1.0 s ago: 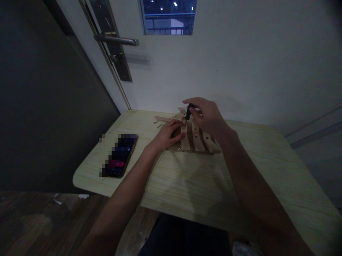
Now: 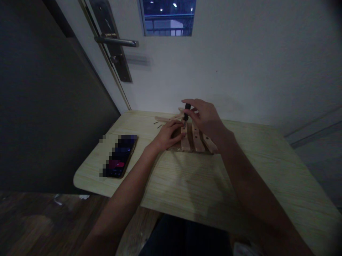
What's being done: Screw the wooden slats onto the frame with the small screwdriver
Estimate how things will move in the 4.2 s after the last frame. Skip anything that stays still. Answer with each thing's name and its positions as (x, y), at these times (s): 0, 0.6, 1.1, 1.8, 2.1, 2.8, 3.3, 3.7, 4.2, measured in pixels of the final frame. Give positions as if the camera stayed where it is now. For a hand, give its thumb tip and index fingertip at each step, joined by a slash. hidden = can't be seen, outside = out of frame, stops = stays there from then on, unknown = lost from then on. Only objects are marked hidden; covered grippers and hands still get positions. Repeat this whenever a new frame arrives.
right hand: (184, 110)/(181, 104) (183, 110)/(187, 112) (187, 110)/(179, 110) (187, 112)/(180, 111) (183, 111)/(185, 109) (184, 113)/(184, 109) (187, 113)/(177, 105) (180, 112)/(187, 111) (187, 112)/(180, 105)

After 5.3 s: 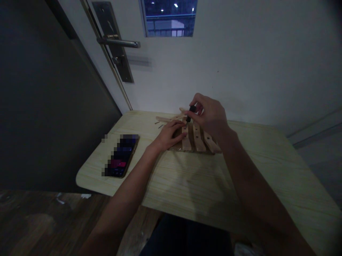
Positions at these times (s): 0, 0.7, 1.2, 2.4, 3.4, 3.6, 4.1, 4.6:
right hand: (183, 113)/(189, 109) (190, 112)/(183, 106) (189, 110)/(185, 106) (184, 111)/(187, 108) (185, 111)/(186, 110) (190, 112)/(183, 103) (188, 113)/(183, 106) (186, 114)/(183, 107)

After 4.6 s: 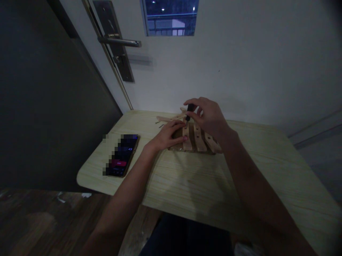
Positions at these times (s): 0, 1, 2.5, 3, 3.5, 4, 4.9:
right hand: (187, 114)/(183, 106) (188, 112)/(182, 106) (183, 112)/(184, 109) (193, 110)/(188, 108) (185, 111)/(191, 108) (191, 110)/(185, 106) (191, 111)/(188, 110)

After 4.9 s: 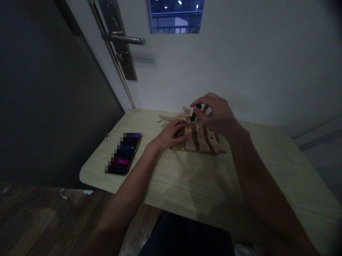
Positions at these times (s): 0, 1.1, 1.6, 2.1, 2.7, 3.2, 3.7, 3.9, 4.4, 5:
right hand: (195, 110)/(191, 109) (192, 112)/(189, 107) (189, 112)/(187, 107) (191, 110)/(192, 108) (198, 111)/(186, 103) (187, 110)/(189, 106) (195, 111)/(189, 103) (192, 111)/(192, 109) (195, 111)/(188, 108) (190, 112)/(192, 112)

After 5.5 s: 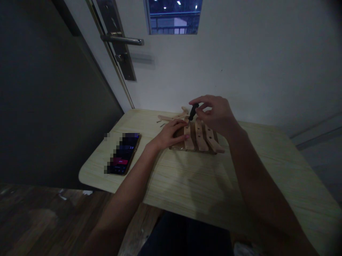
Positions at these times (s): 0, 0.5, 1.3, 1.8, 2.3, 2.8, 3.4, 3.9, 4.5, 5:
right hand: (197, 110)/(189, 106) (188, 111)/(196, 109) (190, 113)/(188, 104) (191, 112)/(187, 109) (187, 112)/(189, 111) (185, 111)/(188, 112) (187, 113)/(188, 112) (187, 113)/(186, 110) (180, 113)/(198, 114) (193, 112)/(185, 104)

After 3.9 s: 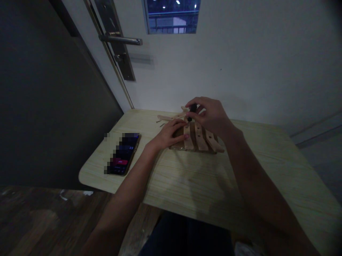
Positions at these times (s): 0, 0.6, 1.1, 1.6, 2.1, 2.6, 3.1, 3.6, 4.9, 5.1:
small dark screw: (162, 124) (162, 124) (162, 124) (162, 124) (162, 124) (162, 124) (167, 123) (170, 121) (187, 133) (187, 133)
left hand: (189, 138)/(190, 126) (188, 138)/(190, 126) (188, 138)/(190, 126) (189, 138)/(189, 126) (189, 138)/(190, 126) (188, 136)/(189, 125) (162, 126)/(161, 125) (170, 123)/(172, 122) (187, 135)/(188, 132) (187, 135)/(187, 133)
right hand: (186, 113)/(185, 110) (179, 113)/(197, 114) (192, 112)/(184, 104) (186, 113)/(191, 113) (187, 116)/(192, 115) (186, 107)/(198, 109) (182, 116)/(183, 116) (187, 111)/(190, 112) (193, 115)/(194, 115) (194, 113)/(195, 114)

